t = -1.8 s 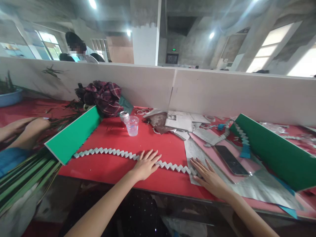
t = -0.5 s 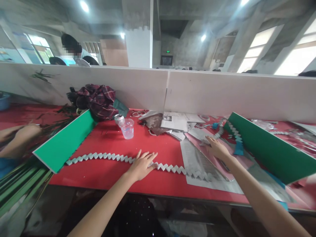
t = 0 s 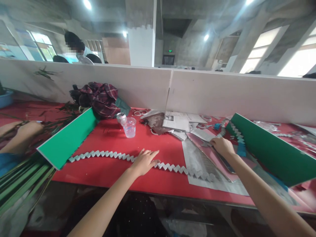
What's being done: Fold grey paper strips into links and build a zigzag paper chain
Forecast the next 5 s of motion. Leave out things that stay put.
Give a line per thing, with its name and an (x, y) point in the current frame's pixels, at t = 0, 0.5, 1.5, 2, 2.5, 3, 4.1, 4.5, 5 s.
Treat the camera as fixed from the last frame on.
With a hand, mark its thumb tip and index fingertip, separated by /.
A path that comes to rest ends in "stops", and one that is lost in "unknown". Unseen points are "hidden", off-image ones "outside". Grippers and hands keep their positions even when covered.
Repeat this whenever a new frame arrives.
grey newspaper strip: (203, 134) (204, 135) (204, 136) (196, 133) (168, 155) (168, 151) (168, 148) stops
left hand: (160, 161)/(159, 151) (162, 159)/(161, 150) (168, 158)/(167, 149) (166, 157)/(165, 147) (157, 158)/(166, 151) (165, 151)/(164, 153) (161, 150)/(162, 148) (159, 155)/(165, 148) (159, 155)/(164, 150)
right hand: (212, 142)/(211, 144) (213, 141)/(215, 142) (212, 138)/(212, 139) (200, 135)/(199, 135) (181, 160)/(177, 160) (179, 155)/(179, 157) (176, 147)/(177, 148) stops

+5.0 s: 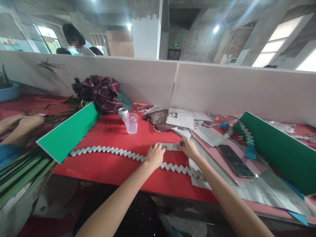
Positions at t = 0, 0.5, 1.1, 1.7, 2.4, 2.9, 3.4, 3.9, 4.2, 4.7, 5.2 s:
left hand: (161, 154)/(166, 148) (161, 155)/(165, 149) (161, 156)/(164, 149) (162, 155)/(165, 151) (163, 156)/(168, 150) (163, 155)/(168, 151) (163, 157)/(171, 148) (159, 155)/(166, 151) (156, 154)/(160, 154) (153, 151)/(155, 152) (163, 153)/(166, 152)
right hand: (179, 145)/(180, 146) (178, 145)/(180, 145) (177, 144)/(180, 144) (177, 144)/(179, 144) (178, 144)/(180, 144) (169, 152)/(167, 151) (174, 157)/(171, 152) (181, 157)/(178, 152) (181, 155)/(179, 153) (176, 151)/(176, 148) (174, 148)/(174, 150)

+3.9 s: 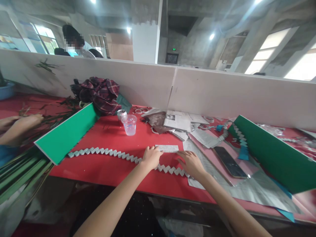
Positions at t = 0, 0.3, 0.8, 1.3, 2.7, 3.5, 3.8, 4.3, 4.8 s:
grey newspaper strip: (167, 149) (167, 148) (166, 149) (166, 148) (166, 155) stops
left hand: (157, 156)/(164, 152) (154, 155)/(158, 155) (151, 152)/(153, 153) (161, 154)/(163, 154) (160, 151)/(160, 152) (159, 151)/(159, 152) (162, 154)/(163, 157) (161, 160)/(164, 163) (163, 161)/(165, 160)
right hand: (179, 158)/(175, 153) (179, 157)/(176, 154) (173, 152)/(174, 149) (171, 150)/(172, 152) (175, 153)/(174, 155) (173, 153)/(173, 154) (173, 153)/(172, 153) (173, 152)/(173, 153) (171, 164)/(164, 157)

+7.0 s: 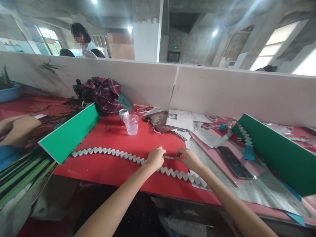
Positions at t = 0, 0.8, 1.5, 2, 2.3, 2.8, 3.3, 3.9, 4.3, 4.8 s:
left hand: (163, 155)/(166, 156) (159, 158)/(165, 161) (160, 155)/(165, 156) (162, 157)/(167, 161) (162, 160)/(167, 160) (152, 160)/(157, 160) (148, 159)/(153, 157) (163, 163)/(166, 161) (160, 161)/(165, 162) (161, 158)/(164, 159)
right hand: (177, 156)/(177, 158) (177, 157)/(177, 157) (177, 156)/(177, 157) (178, 156)/(176, 156) (178, 156)/(174, 156) (179, 157)/(174, 158) (180, 159)/(170, 157) (173, 162)/(167, 156) (187, 166)/(177, 160) (178, 158)/(178, 157)

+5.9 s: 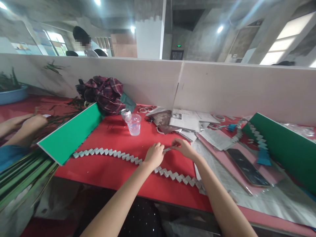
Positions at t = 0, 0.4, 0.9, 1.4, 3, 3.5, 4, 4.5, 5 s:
grey newspaper strip: (167, 149) (169, 147) (170, 148) (171, 154) (172, 144) (175, 149) (171, 138) (171, 149) (165, 143)
left hand: (164, 152)/(163, 152) (169, 150)/(167, 149) (173, 149)/(172, 148) (173, 156)/(173, 154) (170, 149)/(166, 143) (172, 157)/(170, 151) (171, 152)/(171, 148) (174, 151)/(175, 157) (162, 138)/(165, 142)
right hand: (172, 147)/(173, 147) (175, 140)/(175, 134) (171, 142)/(166, 139) (186, 130)/(182, 128) (170, 141)/(165, 134) (180, 133)/(178, 142) (178, 136)/(174, 134) (170, 143)/(168, 140) (170, 145)/(165, 143)

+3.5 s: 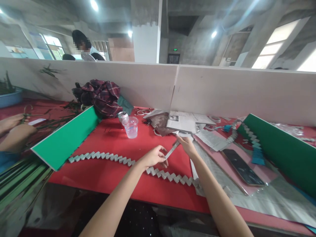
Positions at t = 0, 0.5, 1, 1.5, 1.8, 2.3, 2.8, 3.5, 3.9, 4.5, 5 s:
grey newspaper strip: (171, 151) (167, 140) (167, 151) (161, 145) (160, 143) (162, 142) stops
left hand: (169, 159)/(167, 153) (168, 154)/(168, 150) (171, 153)/(172, 159) (158, 140)/(162, 144) (158, 139)/(161, 138) (165, 144)/(164, 140) (164, 142)/(166, 140) (163, 143)/(164, 141) (161, 142)/(162, 143) (160, 142)/(160, 141) (159, 142)/(158, 144)
right hand: (176, 135)/(175, 144) (174, 137)/(170, 136) (167, 145)/(165, 142) (166, 146)/(162, 145) (165, 146)/(164, 142) (167, 143)/(168, 140) (168, 143)/(166, 142) (169, 143)/(168, 144) stops

